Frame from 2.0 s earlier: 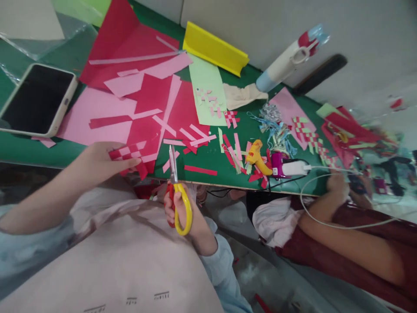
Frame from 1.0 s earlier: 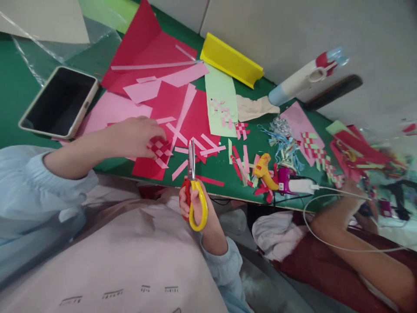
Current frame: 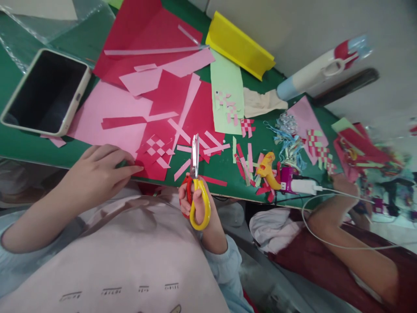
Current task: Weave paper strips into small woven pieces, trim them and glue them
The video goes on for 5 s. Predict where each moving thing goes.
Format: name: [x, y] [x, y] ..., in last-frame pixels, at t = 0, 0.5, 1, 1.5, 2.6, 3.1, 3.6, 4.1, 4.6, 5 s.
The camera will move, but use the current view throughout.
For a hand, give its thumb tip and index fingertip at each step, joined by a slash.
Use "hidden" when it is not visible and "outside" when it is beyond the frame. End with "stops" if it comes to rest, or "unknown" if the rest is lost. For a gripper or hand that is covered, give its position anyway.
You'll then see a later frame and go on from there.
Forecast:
scissors with yellow and red handles: [197, 185] [198, 187] [200, 185] [202, 177] [201, 145] [201, 141] [203, 140] [209, 140] stops
red and pink woven paper piece: [156, 150] [156, 150] [156, 150] [156, 150] [156, 150] [159, 149] [156, 143] [161, 137] [165, 142] [162, 138]
left hand: [127, 172]/[140, 171] [143, 184]/[152, 187] [130, 172]/[130, 175] [128, 151]/[125, 155] [155, 155]/[158, 138] [156, 154]/[164, 134] [157, 145]/[155, 124] [166, 144]/[160, 123] [163, 146]/[154, 132] [160, 144]/[149, 130]
right hand: [199, 185]/[188, 181] [199, 186]/[189, 182] [202, 184]/[191, 181] [199, 175]/[194, 171] [207, 154]/[210, 136] [207, 150]/[212, 136] [206, 147]/[208, 134] [184, 133]/[177, 143] [182, 139]/[181, 148] [175, 140]/[172, 150]

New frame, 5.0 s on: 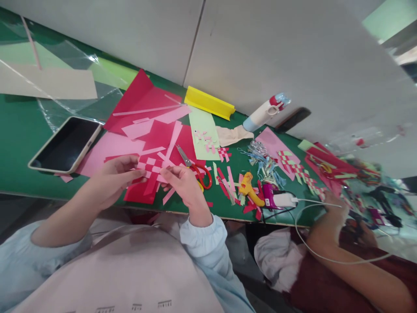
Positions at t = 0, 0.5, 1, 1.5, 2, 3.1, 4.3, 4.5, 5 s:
red and pink woven paper piece: [150, 167] [148, 171] [145, 173] [121, 161] [100, 163] [117, 171] [137, 186] [136, 186] [131, 187]
left hand: [149, 171]/[142, 162] [152, 176]/[146, 174] [146, 173]/[143, 166] [124, 163]/[114, 159] [104, 165]/[94, 160] [118, 173]/[113, 171] [125, 183]/[132, 190] [124, 184]/[131, 190] [119, 184]/[125, 192]
right hand: [159, 167]/[160, 176] [151, 179]/[156, 182] [148, 188]/[153, 187] [162, 202]/[167, 203] [139, 218]/[136, 215] [161, 181]/[156, 172] [145, 179]/[150, 184] [139, 195]/[152, 192] [143, 192]/[147, 192]

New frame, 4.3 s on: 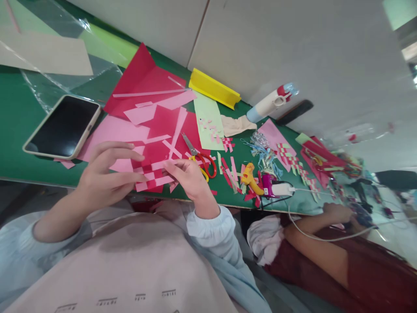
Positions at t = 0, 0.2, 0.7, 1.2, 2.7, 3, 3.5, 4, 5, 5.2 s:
red and pink woven paper piece: [150, 174] [148, 174] [144, 174] [124, 177] [118, 220] [117, 221] [125, 230] [127, 232] [112, 205] [109, 208]
left hand: [136, 171]/[144, 178] [135, 171]/[143, 178] [129, 171]/[137, 179] [115, 180]/[119, 189] [107, 226]/[105, 237] [106, 222]/[108, 235] [116, 233]/[115, 245] [117, 233]/[118, 244] [108, 216]/[102, 218] [108, 220]/[102, 221]
right hand: [158, 167]/[159, 172] [151, 183]/[162, 180] [155, 180]/[158, 180] [158, 179]/[162, 179] [138, 195]/[136, 199] [135, 199]/[132, 200] [133, 218]/[127, 220] [123, 205]/[125, 211] [140, 230]/[152, 229] [129, 242]/[145, 248]

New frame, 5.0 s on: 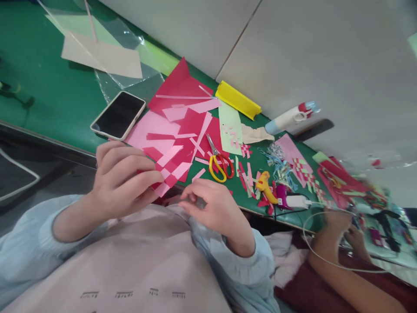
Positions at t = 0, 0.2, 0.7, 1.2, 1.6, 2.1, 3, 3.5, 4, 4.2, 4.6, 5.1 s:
red and pink woven paper piece: [166, 172] [165, 174] [165, 177] [166, 179] [167, 178] [167, 178] [174, 169] [172, 168] [173, 173] [174, 174] [178, 170] [174, 172]
left hand: [162, 180]/[159, 180] [163, 183]/[160, 182] [166, 198]/[155, 194] [161, 193]/[165, 187] [166, 191]/[165, 183] [166, 186]/[165, 183] [168, 171]/[163, 170] [173, 168]/[166, 168] [170, 167]/[170, 169] [160, 166]/[162, 170] [172, 172]/[164, 171] [181, 173]/[176, 174]
right hand: [177, 201]/[185, 204] [178, 202]/[187, 211] [168, 199]/[151, 180] [170, 209]/[148, 205] [174, 201]/[156, 190] [172, 195]/[155, 189] [200, 167]/[193, 172] [193, 166]/[188, 171] [184, 173]/[186, 177] [185, 173]/[186, 177] [190, 170]/[191, 173] [183, 175]/[186, 178]

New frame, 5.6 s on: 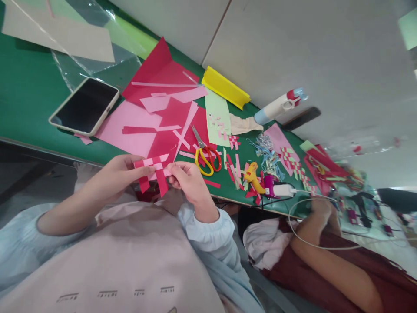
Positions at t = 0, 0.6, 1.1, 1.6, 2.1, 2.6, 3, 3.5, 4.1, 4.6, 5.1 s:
red and pink woven paper piece: [154, 170] [164, 167] [167, 163] [164, 156] stops
short pink paper strip: [180, 174] [180, 174] [180, 174] [183, 170] [184, 169] [181, 172] [180, 172] [184, 170] [184, 169] [187, 166] [187, 163]
left hand: [158, 170]/[151, 173] [161, 166]/[154, 171] [165, 163]/[155, 168] [156, 148]/[153, 143] [146, 171]/[153, 173] [144, 174]/[152, 173] [141, 174]/[151, 175] [139, 173]/[149, 172] [139, 172]/[149, 172] [137, 173]/[145, 173] [146, 182]/[153, 177]
right hand: [163, 164]/[167, 176] [173, 162]/[177, 174] [187, 155]/[185, 167] [183, 170]/[182, 176] [178, 174]/[175, 167] [176, 175]/[174, 171] [175, 172]/[175, 172] [190, 170]/[188, 168] [186, 172]/[188, 167] [191, 169]/[193, 171] [203, 163]/[206, 160]

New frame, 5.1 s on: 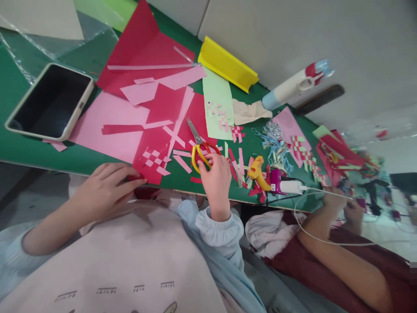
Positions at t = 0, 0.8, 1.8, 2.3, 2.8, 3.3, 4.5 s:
scissors with yellow and red handles: [202, 146] [200, 146] [205, 194] [181, 223] [172, 217] [172, 221] [171, 215]
red and pink woven paper piece: [154, 161] [154, 160] [155, 168] [154, 172] [151, 174] [151, 181] [153, 183]
left hand: [135, 190]/[144, 182] [148, 166]/[156, 150] [122, 181]/[144, 172] [135, 185]/[152, 172] [127, 188]/[142, 183] [136, 189]/[150, 186] [128, 188]/[148, 189]
right hand: [201, 162]/[204, 158] [205, 162]/[209, 154] [202, 212]/[201, 185] [185, 246]/[176, 211] [177, 234]/[170, 208] [179, 242]/[170, 212] [180, 233]/[171, 207]

